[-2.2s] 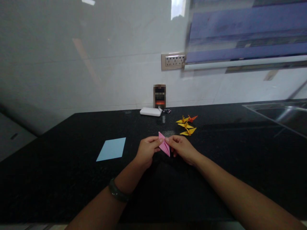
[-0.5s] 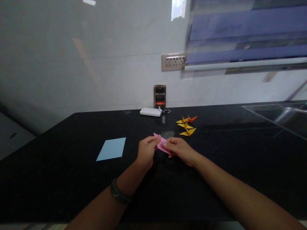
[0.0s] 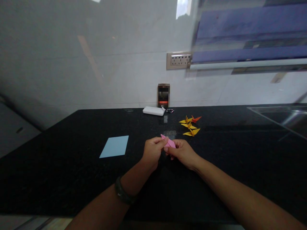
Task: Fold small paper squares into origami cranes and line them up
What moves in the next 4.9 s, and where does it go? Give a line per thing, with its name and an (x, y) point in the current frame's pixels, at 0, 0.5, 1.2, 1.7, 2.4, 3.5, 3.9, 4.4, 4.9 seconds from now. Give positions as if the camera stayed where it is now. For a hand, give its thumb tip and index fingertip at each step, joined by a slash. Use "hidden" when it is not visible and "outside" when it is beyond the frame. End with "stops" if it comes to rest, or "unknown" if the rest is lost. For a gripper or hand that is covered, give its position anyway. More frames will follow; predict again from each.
pink folded origami paper: (168, 142) (162, 139) (167, 142) (166, 139) (166, 141) (167, 143) stops
left hand: (169, 138)/(169, 145) (161, 132)/(161, 139) (168, 137)/(168, 141) (169, 140)/(169, 141) (169, 140)/(168, 144) (169, 140)/(170, 142) (169, 139)/(169, 145) (171, 141)/(169, 142) (169, 139)/(167, 141)
right hand: (164, 148)/(166, 151) (165, 145)/(167, 151) (169, 139)/(169, 143) (171, 139)/(171, 139) (171, 141)/(170, 142) (169, 140)/(170, 141) (170, 140)/(171, 146) (170, 142)/(172, 148) (170, 143)/(171, 148)

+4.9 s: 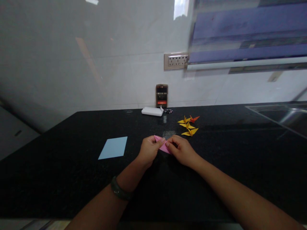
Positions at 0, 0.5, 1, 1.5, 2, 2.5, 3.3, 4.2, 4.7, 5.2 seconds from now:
right hand: (168, 143)/(169, 148) (170, 140)/(169, 145) (173, 134)/(174, 136) (171, 139)/(169, 140) (170, 141)/(170, 140) (169, 141)/(170, 142) (169, 140)/(168, 144) (168, 139)/(168, 143) (167, 142)/(169, 148) (167, 141)/(168, 144)

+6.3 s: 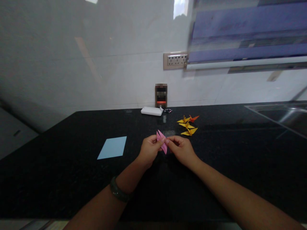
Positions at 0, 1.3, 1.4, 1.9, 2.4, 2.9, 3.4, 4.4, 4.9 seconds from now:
left hand: (166, 139)/(165, 140) (166, 139)/(164, 139) (167, 139)/(161, 138) (167, 138)/(164, 141) (165, 138)/(165, 138) (168, 140)/(168, 142) (166, 140)/(168, 145) (169, 139)/(169, 145) (168, 140)/(166, 135)
right hand: (166, 141)/(164, 142) (167, 143)/(169, 148) (169, 142)/(170, 146) (168, 143)/(165, 142) (169, 139)/(170, 141) (170, 139)/(171, 142) (170, 140)/(169, 144) (170, 139)/(167, 140) (171, 140)/(166, 142)

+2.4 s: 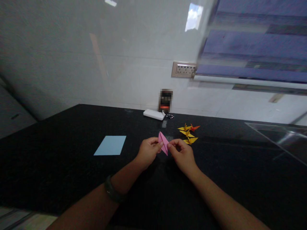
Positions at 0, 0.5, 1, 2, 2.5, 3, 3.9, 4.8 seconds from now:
pink folded origami paper: (164, 143) (165, 144) (165, 143) (166, 143) (165, 148) stops
left hand: (165, 143)/(165, 143) (168, 145)/(167, 148) (166, 146)/(166, 150) (169, 145)/(168, 151) (168, 145)/(166, 140) (169, 146)/(169, 146) (169, 149)/(170, 149) (167, 144)/(167, 146)
right hand: (169, 144)/(169, 146) (169, 145)/(170, 147) (169, 146)/(168, 149) (170, 144)/(167, 146) (170, 146)/(165, 148) (172, 144)/(169, 146) (172, 150)/(166, 150) (169, 146)/(168, 151)

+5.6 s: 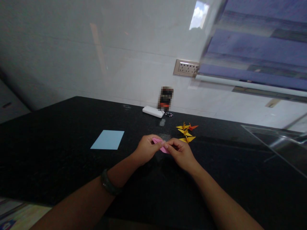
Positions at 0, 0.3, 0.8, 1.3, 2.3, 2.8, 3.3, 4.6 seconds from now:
pink folded origami paper: (161, 145) (162, 147) (166, 138) (165, 139) (164, 140) (166, 140) (163, 138) (166, 141)
right hand: (166, 145)/(165, 149) (166, 146)/(165, 150) (168, 140)/(166, 140) (168, 140)/(170, 141) (167, 142)/(169, 143) (169, 143)/(167, 145) (168, 143)/(164, 143) (168, 141)/(166, 143)

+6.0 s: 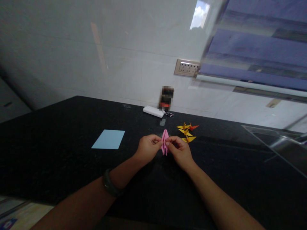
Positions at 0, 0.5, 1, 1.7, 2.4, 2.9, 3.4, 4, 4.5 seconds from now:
pink folded origami paper: (165, 142) (167, 142) (164, 143) (164, 144) (162, 142) (164, 144) (162, 141) (167, 147) (168, 150)
left hand: (164, 142)/(163, 143) (166, 146)/(167, 145) (165, 141)/(164, 143) (165, 141)/(164, 143) (166, 142)/(163, 147) (169, 144)/(165, 150) (164, 140)/(161, 146) (168, 151)/(168, 153) (169, 152)/(168, 156)
right hand: (167, 143)/(166, 142) (168, 143)/(166, 142) (164, 144)/(167, 139) (164, 144)/(165, 148) (161, 149)/(162, 152) (161, 149)/(162, 155) (161, 149)/(162, 154) (165, 147)/(165, 145) (172, 138)/(174, 152)

